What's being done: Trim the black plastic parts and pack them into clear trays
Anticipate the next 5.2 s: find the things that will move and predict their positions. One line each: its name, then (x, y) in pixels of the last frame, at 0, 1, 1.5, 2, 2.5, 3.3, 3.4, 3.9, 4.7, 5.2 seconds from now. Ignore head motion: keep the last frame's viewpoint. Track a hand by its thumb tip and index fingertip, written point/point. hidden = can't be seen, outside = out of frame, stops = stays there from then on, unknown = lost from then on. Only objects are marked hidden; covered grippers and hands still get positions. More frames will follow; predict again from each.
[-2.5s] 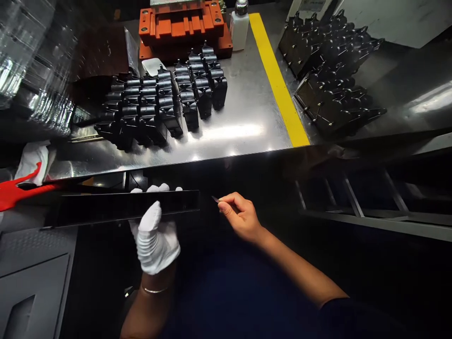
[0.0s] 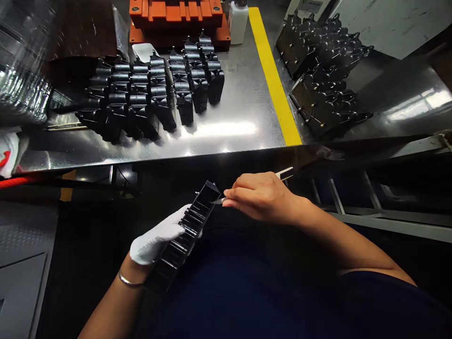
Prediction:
black plastic part: (184, 237) (182, 251) (198, 229) (199, 226) (204, 210) (197, 209) (196, 212) (205, 226) (202, 225) (203, 222)
slim trimming knife: (252, 186) (241, 185) (240, 189) (239, 191) (251, 196) (248, 193) (249, 195) (242, 209) (238, 201) (239, 206)
left hand: (186, 225)/(203, 211) (183, 236)/(207, 235) (201, 226)/(207, 206) (207, 224)/(206, 202) (207, 225)/(190, 195) (199, 218)/(187, 200) (196, 219)/(186, 202) (194, 235)/(199, 223) (199, 222)/(204, 211) (200, 226)/(202, 205)
right hand: (225, 203)/(232, 200) (224, 194)/(222, 193) (219, 184)/(225, 198) (223, 188)/(227, 200) (221, 212)/(241, 209) (231, 196)/(231, 202) (231, 197)/(233, 205) (229, 216)/(244, 223) (217, 245)/(231, 215) (222, 237)/(232, 219)

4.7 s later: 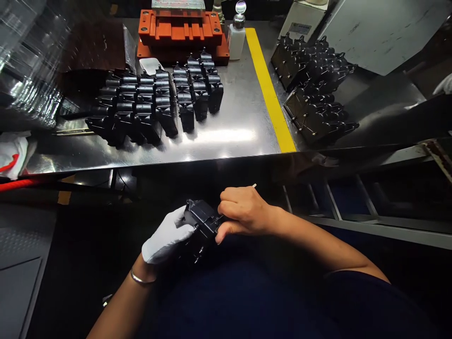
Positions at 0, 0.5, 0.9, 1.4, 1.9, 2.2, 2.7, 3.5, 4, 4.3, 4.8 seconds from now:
black plastic part: (201, 228) (202, 224) (195, 188) (188, 208) (192, 217) (187, 213) (191, 220) (185, 214) (186, 214) (187, 236) (174, 211)
slim trimming knife: (235, 203) (237, 208) (230, 201) (224, 194) (226, 190) (225, 207) (224, 200) (230, 223) (235, 211) (241, 192) (232, 209)
left hand: (199, 225)/(203, 215) (199, 228)/(201, 208) (181, 201)/(167, 187) (184, 207)/(188, 195) (191, 215)/(195, 204) (186, 211)/(191, 199) (193, 218)/(195, 210) (191, 219)/(193, 200) (188, 216)/(190, 210) (190, 215)/(198, 225) (188, 215)/(189, 211)
right hand: (216, 244)/(229, 217) (220, 237)/(230, 222) (219, 190)/(221, 196) (219, 193)/(207, 189) (222, 191)/(223, 195) (220, 206)/(219, 207) (219, 199)/(220, 205) (215, 248)/(231, 231) (211, 236)/(234, 228) (225, 213)/(221, 179) (214, 212)/(209, 200)

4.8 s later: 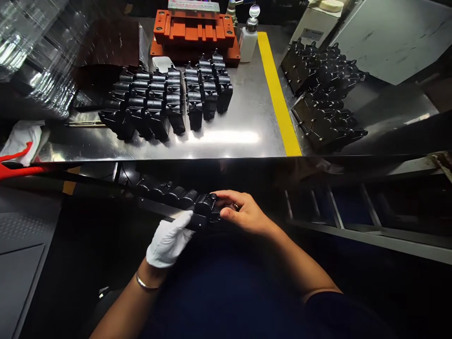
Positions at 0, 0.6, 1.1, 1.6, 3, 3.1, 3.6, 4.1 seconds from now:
black plastic part: (178, 205) (182, 207) (187, 208) (192, 213) (185, 206) (191, 207) (188, 210) (188, 209)
slim trimming knife: (236, 207) (261, 181) (234, 210) (238, 200) (226, 206) (223, 206) (232, 207) (232, 203)
right hand: (218, 209)/(213, 198) (235, 175)/(239, 178) (213, 235)/(234, 222) (219, 209)/(227, 213) (212, 201)/(210, 211) (216, 201)/(211, 210) (222, 209)/(216, 208) (220, 206)/(214, 204)

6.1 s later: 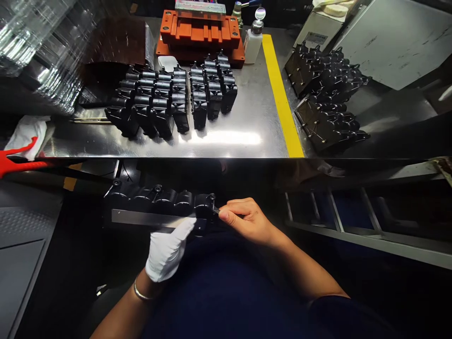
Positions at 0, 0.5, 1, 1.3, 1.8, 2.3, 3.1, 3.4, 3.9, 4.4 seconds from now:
black plastic part: (162, 209) (163, 212) (169, 209) (173, 206) (173, 208) (174, 208) (197, 210) (199, 210) (209, 205) (206, 231)
slim trimming knife: (233, 213) (235, 214) (241, 203) (239, 204) (245, 209) (243, 219) (251, 202) (251, 202) (236, 202) (233, 210)
right hand: (219, 213)/(221, 227) (221, 214)/(230, 229) (226, 198)/(221, 199) (228, 201)/(225, 198) (223, 206)/(223, 214) (222, 223)/(233, 232) (222, 234)/(240, 221) (221, 233)/(242, 222) (211, 218)/(210, 189) (216, 209)/(211, 212)

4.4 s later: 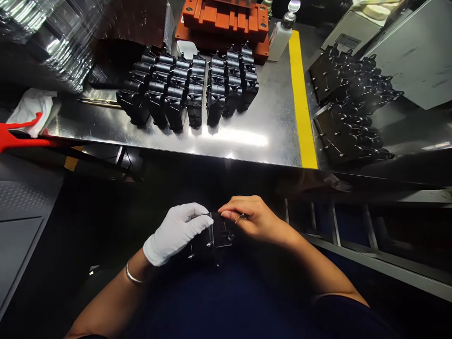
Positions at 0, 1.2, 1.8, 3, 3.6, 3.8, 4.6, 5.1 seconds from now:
black plastic part: (210, 235) (210, 238) (213, 242) (198, 230) (200, 226) (204, 223) (204, 208) (271, 94)
slim trimming knife: (240, 217) (239, 221) (247, 246) (246, 210) (246, 216) (246, 222) (239, 225) hidden
left hand: (213, 219)/(209, 224) (210, 216)/(203, 222) (215, 224)/(206, 228) (204, 192)/(202, 211) (200, 194)/(197, 213) (202, 197)/(197, 211) (190, 180)/(197, 189) (207, 184)/(206, 181)
right hand: (223, 213)/(217, 216) (231, 223)/(238, 238) (240, 247)/(245, 256) (228, 209)/(228, 215) (229, 218)/(229, 227) (227, 222)/(237, 238) (211, 239)/(218, 210) (274, 81)/(277, 83)

